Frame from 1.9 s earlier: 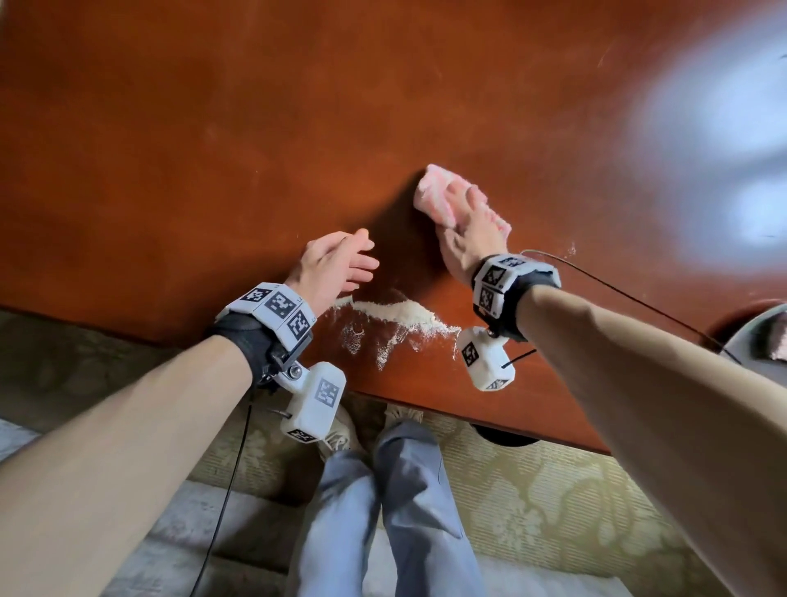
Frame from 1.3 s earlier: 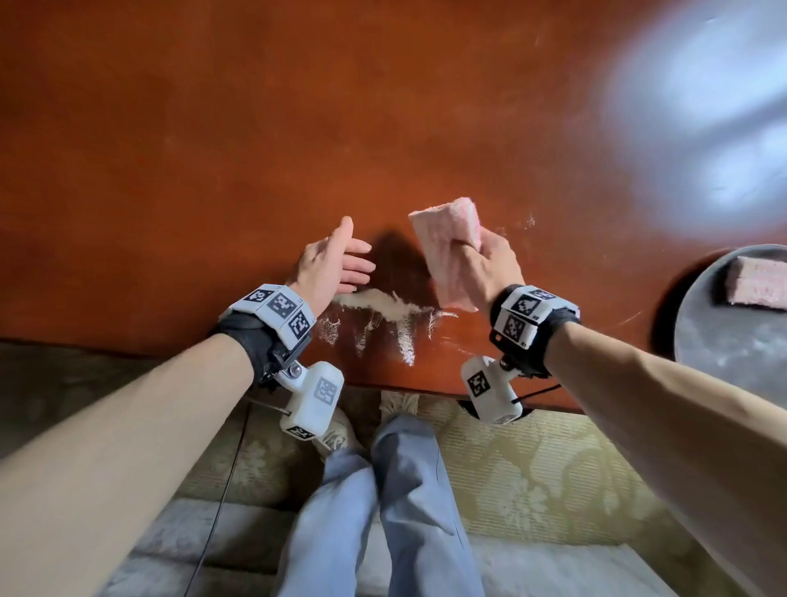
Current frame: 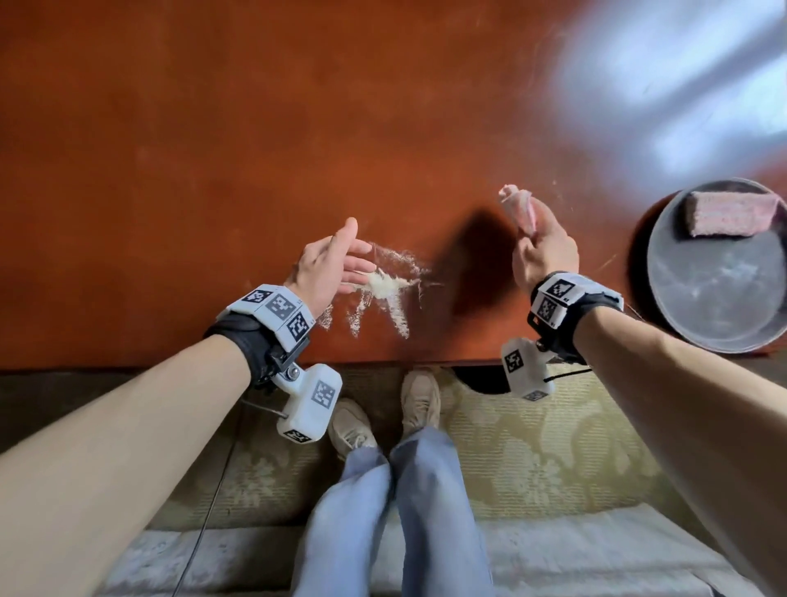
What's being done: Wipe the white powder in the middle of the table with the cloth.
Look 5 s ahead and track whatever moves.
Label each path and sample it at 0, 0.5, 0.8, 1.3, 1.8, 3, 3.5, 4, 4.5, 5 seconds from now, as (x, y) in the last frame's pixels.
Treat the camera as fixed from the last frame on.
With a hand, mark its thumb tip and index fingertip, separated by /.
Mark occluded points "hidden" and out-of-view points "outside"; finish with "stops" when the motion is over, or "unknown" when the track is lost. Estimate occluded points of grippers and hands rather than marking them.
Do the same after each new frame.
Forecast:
pink cloth: (519, 209) (418, 266) (440, 265) (494, 243) (638, 137) (577, 196) (446, 256) (464, 195) (432, 205) (396, 183)
left hand: (351, 219)/(369, 251) (368, 225)/(384, 257) (414, 220)/(425, 276) (457, 189)/(459, 238) (542, 144)/(541, 184) (466, 198)/(474, 223) (377, 207)/(393, 233) (290, 195)/(312, 225) (285, 215)/(305, 241) (293, 197)/(315, 224)
right hand: (531, 245)/(524, 200) (422, 281)/(412, 251) (445, 278)/(437, 270) (507, 248)/(493, 244) (654, 166)/(632, 131) (601, 222)/(579, 186) (438, 285)/(439, 244) (465, 231)/(471, 185) (419, 236)/(434, 199) (408, 213)/(399, 171)

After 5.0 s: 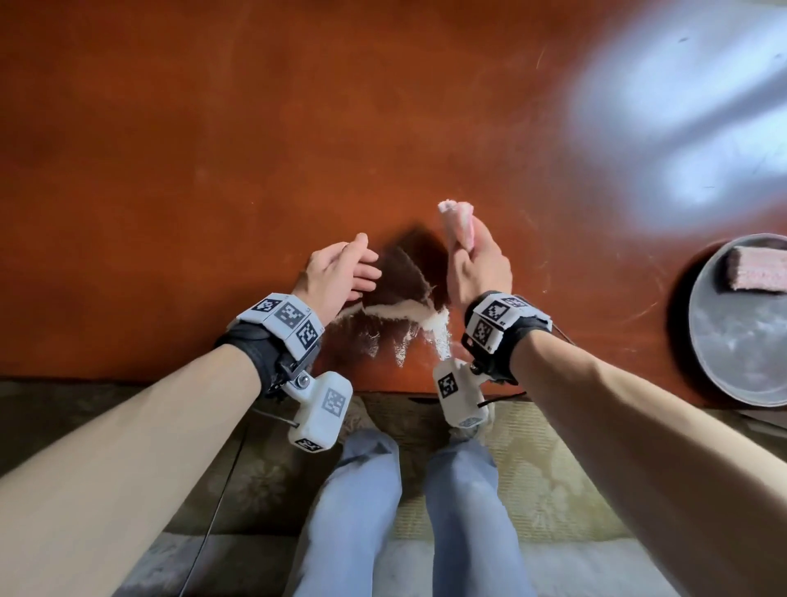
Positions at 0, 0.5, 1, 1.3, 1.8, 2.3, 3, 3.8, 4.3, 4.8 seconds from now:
pink cloth: (457, 224) (418, 234) (395, 197) (401, 284) (301, 257) (339, 326) (263, 352) (298, 336) (407, 328) (352, 272)
left hand: (361, 234)/(376, 259) (315, 242)/(334, 265) (310, 247)/(332, 266) (309, 249)/(330, 267) (240, 288)/(274, 293) (217, 347)/(252, 344) (193, 391)/(225, 381) (214, 374)/(242, 366) (252, 344)/(278, 340) (281, 299)/(304, 304)
right hand: (469, 255)/(460, 212) (432, 262)/(415, 227) (426, 214)/(397, 182) (413, 285)/(375, 289) (322, 249)/(290, 241) (362, 328)/(331, 358) (282, 359)/(243, 375) (314, 330)/(278, 352) (433, 326)/(418, 356) (368, 277)/(338, 288)

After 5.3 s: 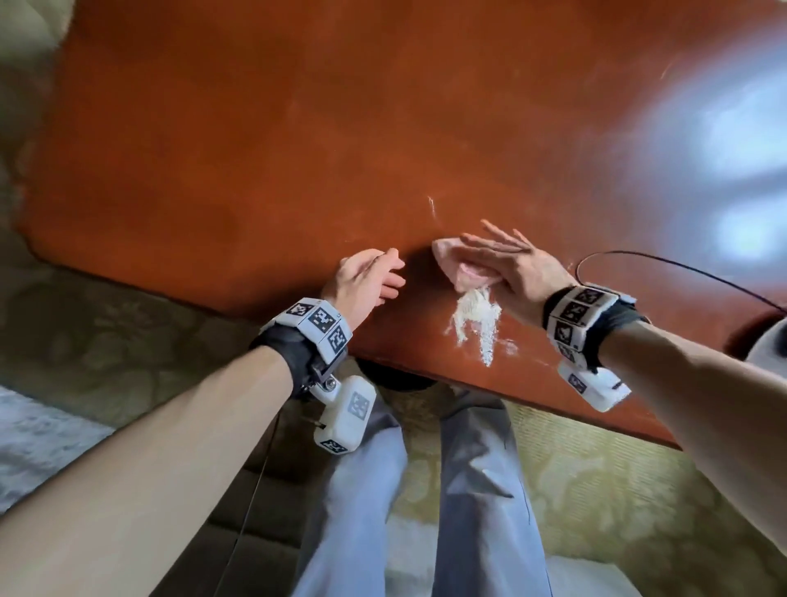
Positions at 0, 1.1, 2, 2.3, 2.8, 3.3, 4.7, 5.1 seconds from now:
pink cloth: (462, 263) (430, 164) (502, 175) (492, 232) (558, 247) (496, 323) (533, 319) (648, 292)
left hand: (391, 250)/(402, 266) (359, 244)/(373, 263) (425, 258)/(431, 277) (427, 260)/(433, 279) (437, 281)/(442, 298) (423, 318)/(428, 329) (470, 300)/(472, 313) (507, 301)/(503, 316)
right hand: (495, 275)/(455, 247) (458, 189)/(428, 155) (529, 202)/(507, 155) (498, 257)/(464, 237) (594, 274)/(568, 228) (516, 347)/(493, 314) (525, 352)/(515, 312) (657, 338)/(664, 283)

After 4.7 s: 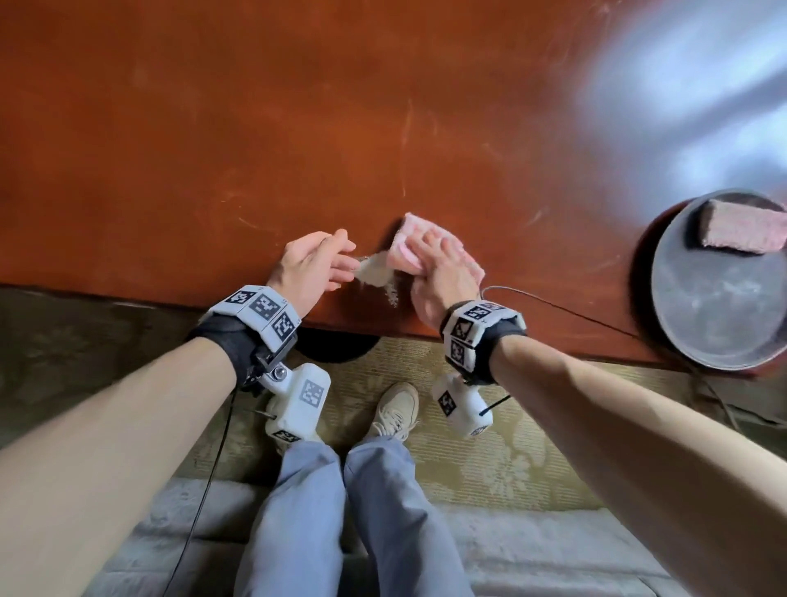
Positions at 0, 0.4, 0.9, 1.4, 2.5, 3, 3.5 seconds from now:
pink cloth: (424, 247) (527, 196) (447, 249) (441, 223) (396, 115) (368, 195) (352, 144)
left hand: (341, 231)/(355, 249) (377, 224)/(385, 245) (380, 226)/(389, 248) (379, 173)/(388, 219) (273, 122)/(293, 157) (284, 262)/(298, 298) (287, 334)/(307, 346)
right hand: (420, 281)/(408, 246) (544, 241)/(541, 185) (446, 282)/(439, 245) (450, 225)/(438, 224) (420, 149)/(394, 126) (397, 217)/(372, 172) (366, 170)/(342, 140)

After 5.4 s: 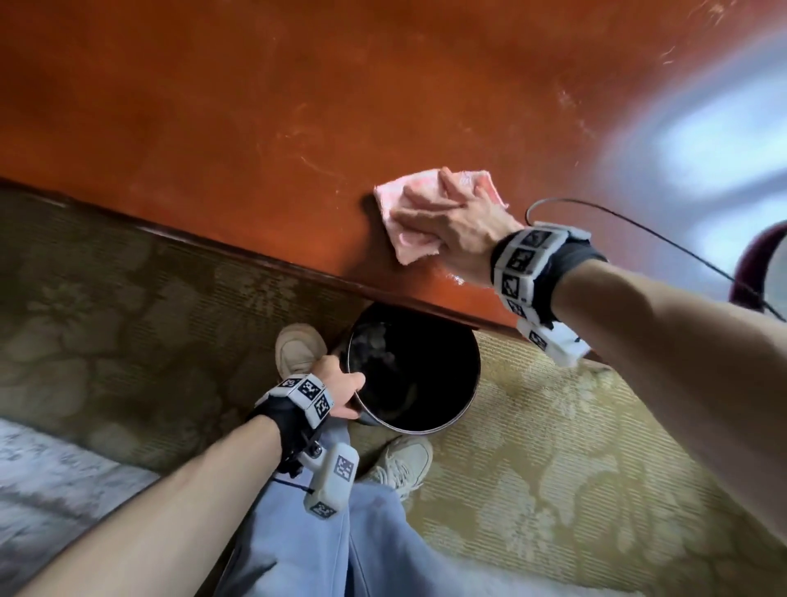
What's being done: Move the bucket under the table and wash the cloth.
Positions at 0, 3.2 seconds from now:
black bucket: (412, 367) (426, 358)
left hand: (358, 381)/(350, 374) (373, 360)/(362, 356)

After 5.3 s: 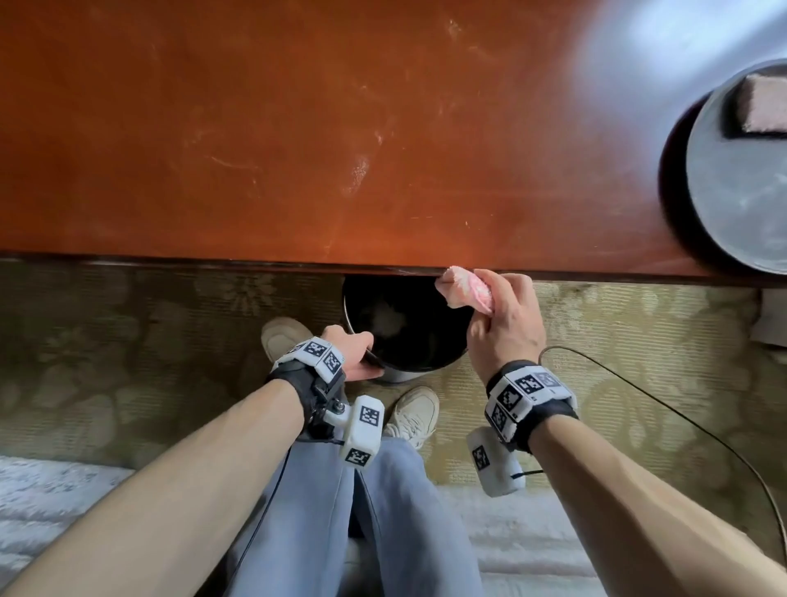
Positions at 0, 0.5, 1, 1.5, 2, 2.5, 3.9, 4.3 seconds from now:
pink cloth: (464, 289) (455, 274) (483, 312) (545, 288) (479, 296) (364, 296) (312, 216) (309, 344)
black bucket: (406, 325) (402, 325) (395, 320) (410, 327) (398, 324) (384, 318) (323, 315) (316, 316)
left hand: (384, 330)/(376, 342) (375, 338)/(370, 338) (361, 341)/(347, 343) (381, 350)/(355, 347) (361, 338)/(353, 338) (330, 330)/(322, 339) (294, 327)/(284, 331) (288, 347)/(273, 359)
right hand: (483, 310)/(475, 271) (462, 295)/(467, 273) (497, 305)/(501, 305) (541, 294)/(568, 281) (469, 310)/(486, 288) (359, 325)/(373, 277) (335, 251)/(299, 217) (326, 347)/(304, 324)

